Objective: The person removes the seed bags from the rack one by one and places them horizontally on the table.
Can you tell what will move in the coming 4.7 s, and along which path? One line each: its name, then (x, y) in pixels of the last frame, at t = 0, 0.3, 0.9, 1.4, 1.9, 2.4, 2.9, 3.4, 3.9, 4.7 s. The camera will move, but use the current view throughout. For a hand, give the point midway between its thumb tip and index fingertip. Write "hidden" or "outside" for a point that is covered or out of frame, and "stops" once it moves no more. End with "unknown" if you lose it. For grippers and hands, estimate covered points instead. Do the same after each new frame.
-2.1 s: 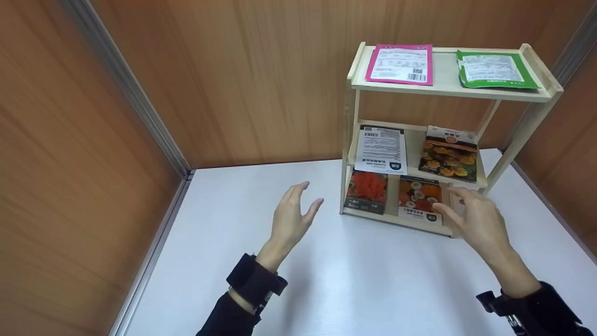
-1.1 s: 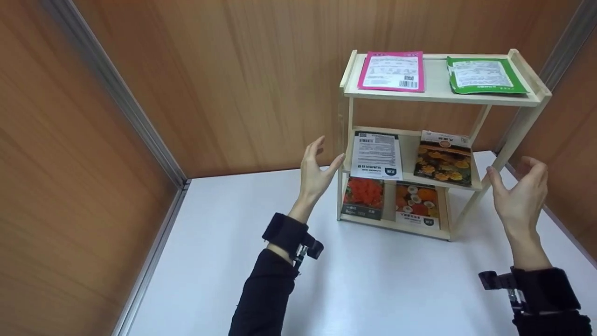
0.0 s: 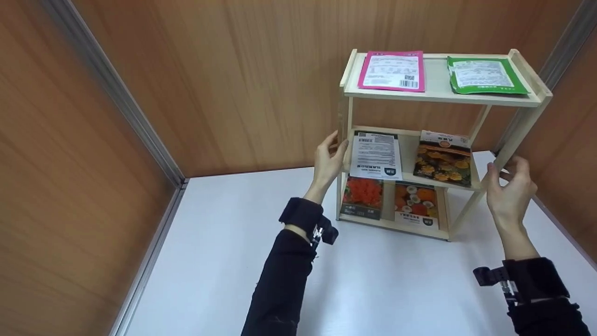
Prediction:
left hand: (339, 136) (338, 136) (337, 137) (337, 137) (337, 136) (337, 137) (337, 137) (336, 147) (342, 161) (371, 106)
right hand: (495, 160) (496, 160) (496, 160) (496, 160) (496, 159) (496, 158) (495, 159) (489, 178) (468, 188) (436, 102)

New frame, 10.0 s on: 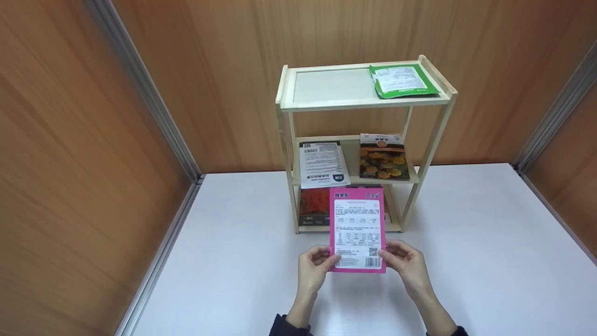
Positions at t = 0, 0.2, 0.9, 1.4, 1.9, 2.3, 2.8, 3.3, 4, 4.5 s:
pink flower seed bag: (357, 230) (357, 234) (357, 229) (363, 232) (366, 235) (366, 236) (367, 243) (366, 250) (350, 253) (328, 261)
left hand: (333, 253) (333, 255) (340, 253) (348, 260) (354, 263) (356, 266) (345, 256) (328, 248) (316, 264) (297, 274)
right hand: (376, 248) (375, 252) (369, 240) (363, 243) (370, 247) (374, 248) (378, 252) (377, 257) (367, 256) (344, 262)

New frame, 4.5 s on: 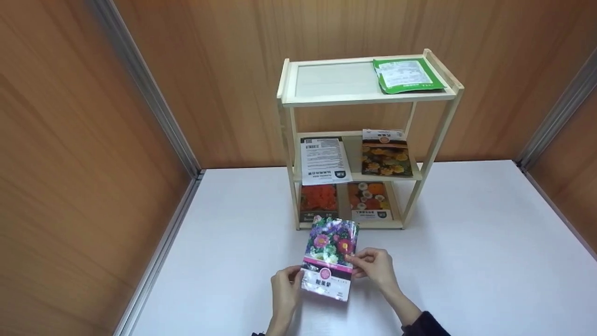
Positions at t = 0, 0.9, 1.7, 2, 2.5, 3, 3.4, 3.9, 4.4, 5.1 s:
pink flower seed bag: (329, 259) (268, 271) (239, 268) (242, 270) (244, 270) stops
left hand: (298, 271) (247, 283) (222, 282) (221, 281) (221, 280) (248, 267) (275, 254) (306, 227) (323, 202) (363, 134)
right hand: (346, 259) (292, 270) (267, 266) (270, 269) (271, 269) (282, 260) (306, 253) (334, 241) (365, 212) (415, 105)

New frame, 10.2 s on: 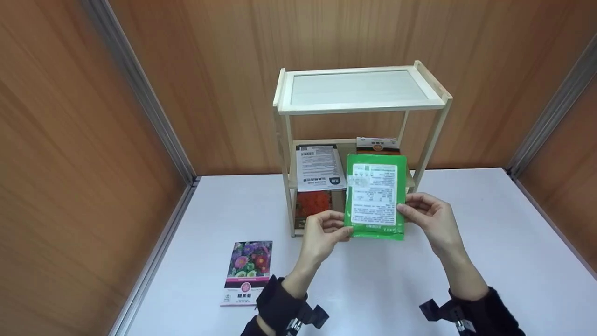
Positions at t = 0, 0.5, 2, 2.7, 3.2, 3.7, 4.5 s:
green seed bag: (375, 197) (369, 223) (362, 239) (363, 240) (362, 238) (358, 239) (353, 261)
left hand: (346, 224) (342, 249) (337, 262) (340, 264) (331, 250) (332, 253) (320, 258)
right hand: (395, 204) (386, 231) (361, 243) (371, 251) (370, 253) (366, 254) (380, 256)

